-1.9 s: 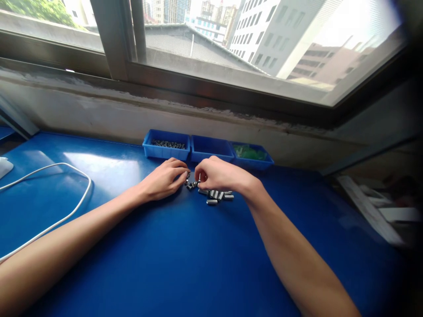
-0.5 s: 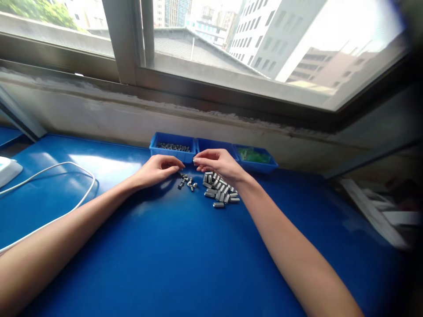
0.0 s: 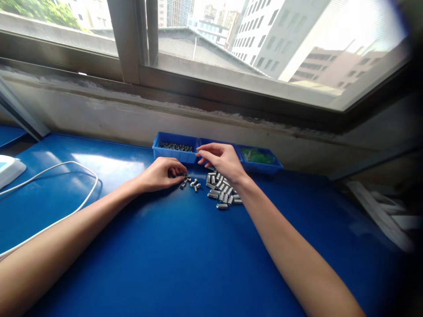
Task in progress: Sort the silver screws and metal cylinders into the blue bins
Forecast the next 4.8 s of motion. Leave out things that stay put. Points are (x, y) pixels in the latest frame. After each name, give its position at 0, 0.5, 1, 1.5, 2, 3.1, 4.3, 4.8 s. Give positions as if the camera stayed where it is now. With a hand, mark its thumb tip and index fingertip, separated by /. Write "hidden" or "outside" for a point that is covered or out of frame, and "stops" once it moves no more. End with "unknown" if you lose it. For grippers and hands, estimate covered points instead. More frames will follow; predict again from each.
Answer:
small silver screw: (184, 177) (185, 168) (186, 166) (191, 153) hidden hidden hidden hidden
small silver screw: hidden hidden hidden hidden hidden (185, 177) (182, 167) (185, 166)
left hand: (185, 178)/(188, 176) (186, 172)/(179, 163) (184, 166)/(175, 156) (189, 169)/(182, 167) (186, 182)/(194, 179) (187, 179)/(188, 175) (187, 167)/(184, 162) (187, 167)/(185, 162)
right hand: (198, 152)/(196, 151) (192, 166)/(190, 165) (187, 170)/(185, 165) (189, 156)/(192, 152) (192, 154)/(190, 151) (194, 158)/(192, 156) (180, 170)/(184, 168) (183, 169)/(187, 166)

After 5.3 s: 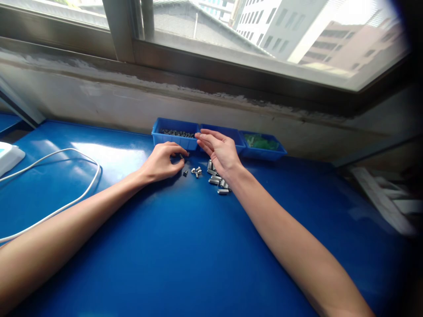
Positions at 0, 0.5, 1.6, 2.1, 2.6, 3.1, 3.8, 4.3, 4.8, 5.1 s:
small silver screw: hidden (187, 155) (187, 153) (193, 136) hidden hidden hidden hidden hidden hidden
left hand: (183, 160)/(189, 157) (188, 158)/(188, 155) (186, 145)/(186, 142) (187, 163)/(196, 160) (187, 159)/(190, 160) (190, 153)/(175, 148) (187, 153)/(177, 136) (188, 154)/(180, 126) (188, 158)/(182, 128) (189, 154)/(182, 127)
right hand: (200, 134)/(202, 131) (194, 143)/(192, 142) (187, 150)/(190, 149) (194, 135)/(194, 132) (191, 144)/(190, 143) (190, 155)/(187, 151) (185, 156)/(185, 152) (184, 154)/(188, 152) (186, 159)/(187, 156) (188, 158)/(188, 156)

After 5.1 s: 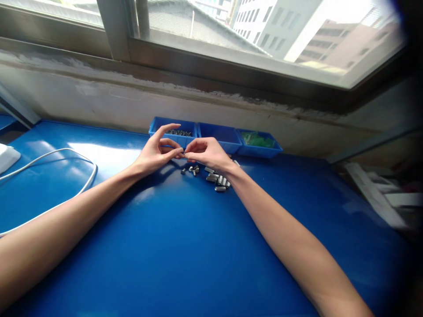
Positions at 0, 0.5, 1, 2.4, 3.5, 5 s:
small silver screw: (183, 153) (189, 132) hidden hidden hidden hidden
small silver screw: hidden hidden (188, 169) (179, 127) hidden hidden
left hand: (186, 152)/(179, 126) (186, 160)/(190, 156) (189, 173)/(192, 165) (183, 131)/(180, 127) (193, 152)/(188, 153) (188, 164)/(198, 162)
right hand: (185, 156)/(185, 154) (192, 130)/(194, 127) (196, 159)/(194, 156) (198, 155)/(194, 155) (203, 161)/(200, 164) (205, 162)/(198, 165)

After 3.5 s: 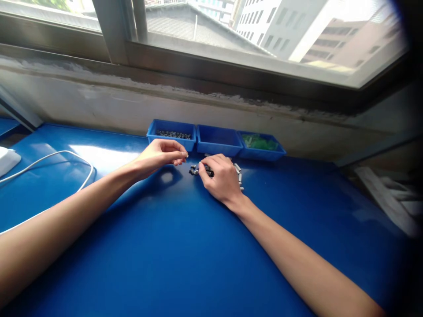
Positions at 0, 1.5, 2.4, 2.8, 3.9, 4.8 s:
small silver screw: hidden (194, 166) (190, 161) (183, 140) hidden hidden
small silver screw: hidden hidden (192, 173) (192, 173) (192, 172) (183, 142)
left hand: (190, 156)/(186, 157) (186, 167)/(197, 166) (191, 163)/(190, 162) (188, 144)/(182, 140) (189, 172)/(192, 172) (187, 141)/(184, 145)

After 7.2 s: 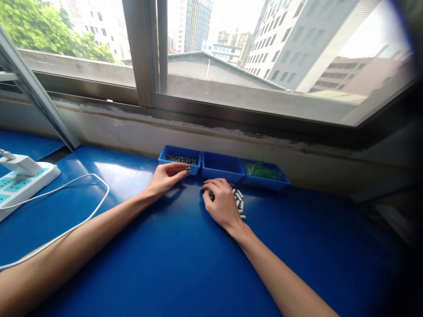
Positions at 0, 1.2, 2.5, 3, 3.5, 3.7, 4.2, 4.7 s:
silver metal cylinder: hidden hidden (246, 206) (255, 199) (245, 170) (222, 172) stops
silver metal cylinder: hidden hidden hidden (240, 215) (240, 215) (240, 215) (239, 212) (239, 204)
left hand: (191, 170)/(189, 164) (208, 187)/(211, 184) (224, 194)/(224, 190) (223, 193)/(225, 189) (219, 189)/(222, 187) (217, 189)/(221, 187) (221, 198)/(225, 196) (221, 198)/(228, 192)
right hand: (208, 190)/(200, 192) (243, 184)/(238, 183) (242, 209)/(238, 192) (248, 196)/(246, 186) (236, 169)/(238, 167) (237, 168)/(235, 162) (242, 221)/(236, 210) (242, 209)/(235, 204)

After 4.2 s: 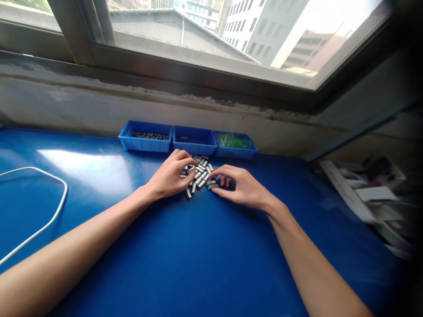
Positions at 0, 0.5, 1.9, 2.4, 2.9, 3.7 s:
silver metal cylinder: (211, 181) (212, 173) (202, 147) (192, 142) stops
silver metal cylinder: (213, 186) (213, 186) (213, 186) (209, 180) (209, 174) (203, 162)
right hand: (214, 189)/(209, 180) (215, 178)/(208, 174) (202, 147)/(200, 145) (209, 181)/(209, 178) (211, 182)/(209, 177) (206, 167)/(207, 160)

